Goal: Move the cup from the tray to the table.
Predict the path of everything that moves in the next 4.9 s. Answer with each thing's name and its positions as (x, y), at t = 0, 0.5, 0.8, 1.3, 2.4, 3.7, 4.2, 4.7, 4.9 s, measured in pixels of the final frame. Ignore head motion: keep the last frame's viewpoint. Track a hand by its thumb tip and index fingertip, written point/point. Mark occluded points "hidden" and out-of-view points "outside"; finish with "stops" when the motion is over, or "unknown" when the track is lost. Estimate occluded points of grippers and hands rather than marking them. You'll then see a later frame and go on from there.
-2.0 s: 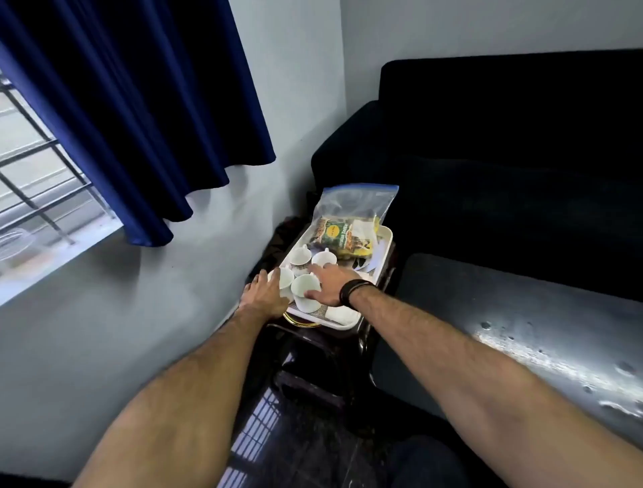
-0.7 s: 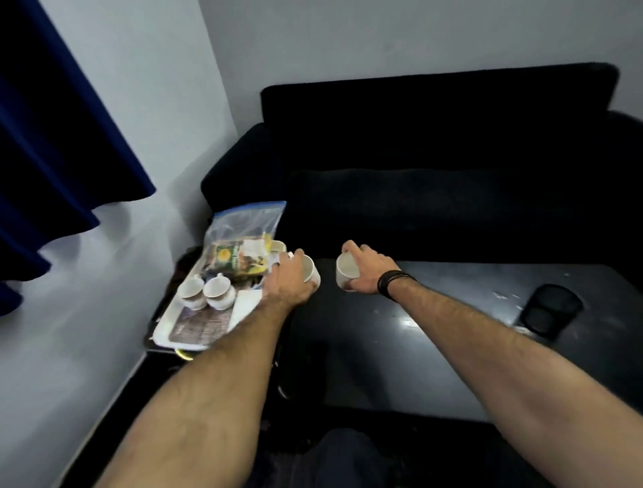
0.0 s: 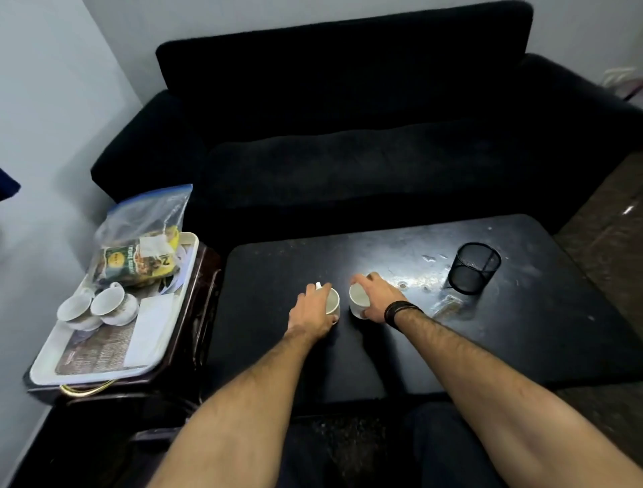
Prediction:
patterned white teacup: (78, 312) (78, 312) (78, 312) (78, 312) (85, 309) (322, 261) (329, 265) stops
patterned white teacup: (114, 305) (114, 305) (114, 305) (114, 305) (102, 304) (352, 258) (350, 264) stops
left hand: (335, 317)/(329, 287) (338, 319)/(332, 287) (340, 318)/(323, 277) (196, 296)/(175, 275) (90, 326)/(84, 295) (330, 267)/(321, 249) (336, 274)/(329, 255) (309, 263)/(284, 242) (251, 276)/(226, 259)
right hand: (360, 312)/(354, 283) (366, 319)/(355, 287) (357, 310)/(356, 268) (227, 292)/(230, 256) (112, 320)/(102, 294) (344, 267)/(345, 248) (346, 270)/(343, 252) (326, 256)/(323, 226) (275, 270)/(274, 240)

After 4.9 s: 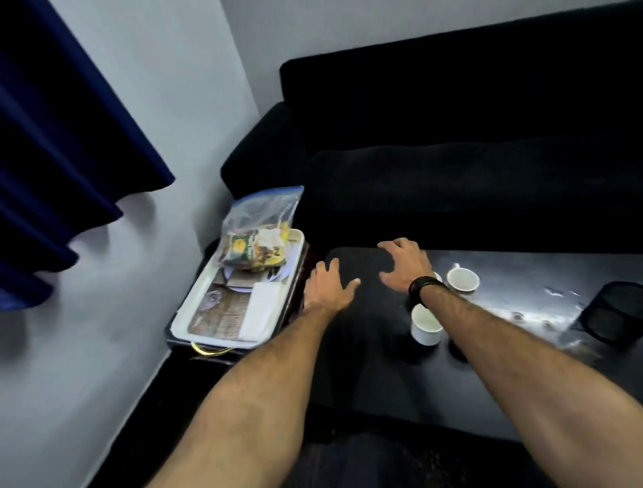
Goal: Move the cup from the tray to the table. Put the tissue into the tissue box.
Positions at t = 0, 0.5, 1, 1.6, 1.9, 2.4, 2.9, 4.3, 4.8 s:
folded white tissue: (260, 311) (261, 304) (269, 269) (491, 269) (571, 323) (556, 358) (561, 349) (614, 356) outside
folded white tissue: hidden (251, 309) (255, 274) (506, 282) (602, 340) (590, 370) (602, 363) stops
left hand: (357, 279)/(332, 259) (258, 321)/(244, 325) (269, 291)/(270, 293) (461, 311)/(452, 328) (545, 372)/(529, 366) (550, 391)/(520, 350) (546, 388)/(517, 346) (546, 387)/(519, 344) (548, 386)/(522, 342)
right hand: (379, 276)/(380, 246) (272, 313)/(276, 292) (273, 273)/(285, 294) (500, 287)/(499, 283) (584, 348)/(580, 336) (561, 379)/(581, 362) (571, 357)/(582, 355) (627, 363)/outside outside

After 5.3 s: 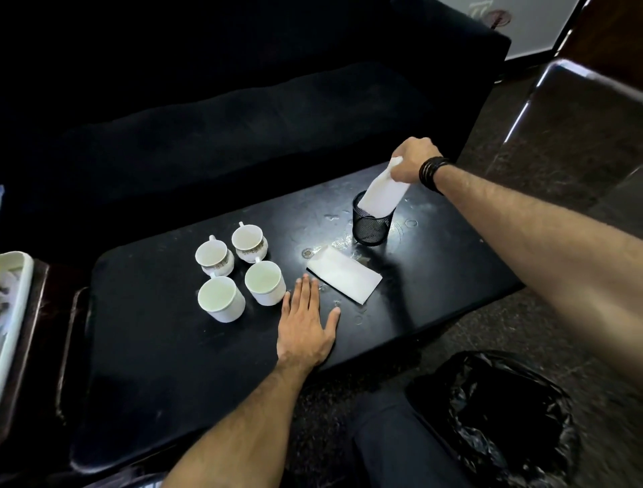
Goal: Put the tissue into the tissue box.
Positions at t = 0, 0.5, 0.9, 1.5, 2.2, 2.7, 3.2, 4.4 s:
folded white tissue: (383, 191) (369, 197) (378, 190) stops
folded white tissue: (344, 274) (344, 274) (344, 274) (330, 266) (381, 179) (372, 185) (374, 195) (379, 191)
right hand: (397, 169)/(392, 161) (373, 200)/(377, 171) (355, 222)/(355, 210) (360, 278)/(355, 269) (393, 151)/(392, 148) (381, 160)/(376, 159) (381, 182)/(379, 177) (347, 225)/(348, 185)

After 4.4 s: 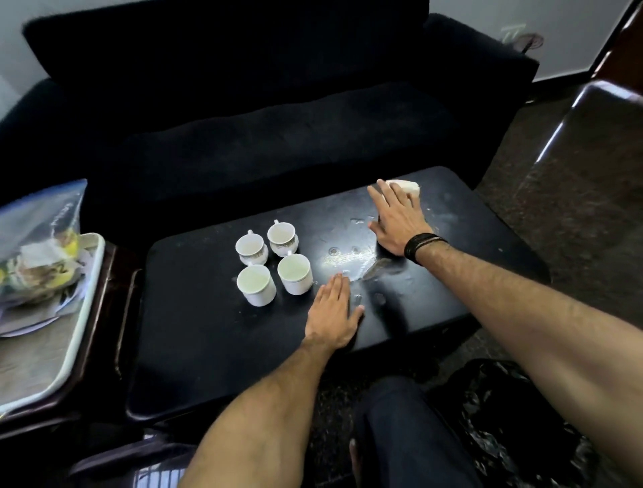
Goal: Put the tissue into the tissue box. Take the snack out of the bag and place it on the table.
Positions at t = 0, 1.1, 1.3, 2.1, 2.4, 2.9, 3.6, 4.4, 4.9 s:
clear zip bag with blue seal: (40, 247) (40, 247) (40, 247) (51, 251) (46, 224) (153, 219) (136, 303) (144, 319) (151, 318)
green snack packet: hidden outside outside outside outside (111, 275) hidden hidden hidden
yellow Zoff snack packet: (57, 268) (57, 268) (57, 268) (41, 292) (46, 274) (145, 269) (144, 362) (149, 375) (155, 373)
left hand: (361, 301)/(342, 273) (53, 355)/(4, 335) (46, 345)/(0, 332) (68, 321)/(37, 314) (68, 321)/(39, 313) (76, 268)/(72, 279) (93, 273)/(97, 296) (110, 281)/(120, 303) (129, 287)/(139, 308)
right hand: (371, 225)/(374, 190) (73, 338)/(68, 303) (48, 330)/(52, 296) (14, 262)/(74, 256) (32, 243)/(39, 245) (131, 245)/(143, 235) (158, 288)/(148, 286) (124, 287)/(135, 303) (127, 292)/(142, 303)

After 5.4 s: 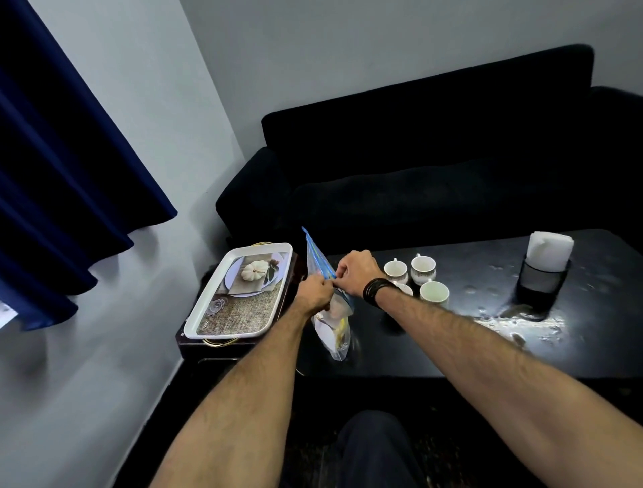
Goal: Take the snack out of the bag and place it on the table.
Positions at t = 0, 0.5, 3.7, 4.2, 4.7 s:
clear zip bag with blue seal: (330, 301) (337, 303) (363, 304) (355, 281) (340, 275)
yellow Zoff snack packet: (338, 330) (339, 329) (364, 335) (350, 311) (326, 305)
left hand: (327, 281)/(329, 296) (329, 287)/(319, 301) (332, 319)/(334, 315) (318, 304)/(327, 313) (286, 295)/(296, 306)
right hand: (332, 282)/(338, 283) (338, 275)/(345, 264) unknown

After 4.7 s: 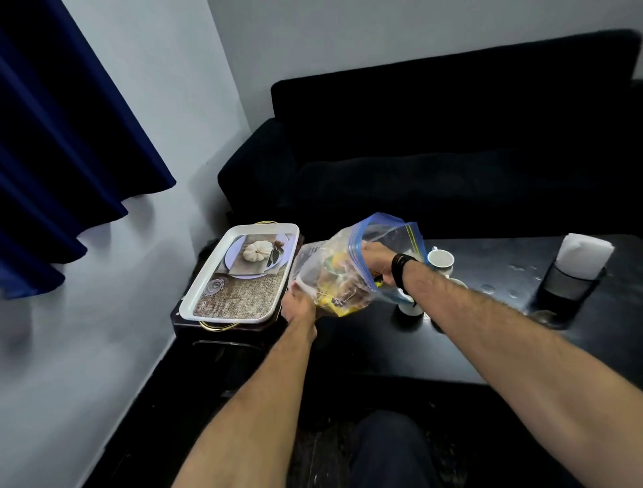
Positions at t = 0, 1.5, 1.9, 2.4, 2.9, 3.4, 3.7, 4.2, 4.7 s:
clear zip bag with blue seal: (354, 266) (280, 255) (293, 257) (319, 264) (256, 253) (242, 276) stops
green snack packet: (344, 267) (359, 289) (368, 313) stops
orange and dark red snack packet: (353, 281) (375, 268) (367, 274) (367, 274) (367, 274) (367, 274) (367, 274) (373, 269) (366, 265)
yellow Zoff snack packet: (336, 296) (280, 277) (294, 279) (319, 278) (355, 231) (353, 299) (348, 284) (323, 297) (333, 316)
left hand: (293, 282)/(302, 294) (269, 292)/(259, 297) (280, 291)/(268, 292) (295, 283)/(285, 281) (222, 279)/(223, 291) (231, 292)/(218, 331) (319, 285)/(303, 304) (326, 305)/(317, 300) (334, 322)/(321, 304)
right hand: (353, 261)/(350, 264) (350, 287)/(361, 280) (358, 274)/(363, 254) (328, 252)/(323, 273) (361, 234)/(379, 217) (357, 298)/(370, 276) (356, 287)/(372, 274) (363, 291)/(361, 271) (362, 291)/(361, 269)

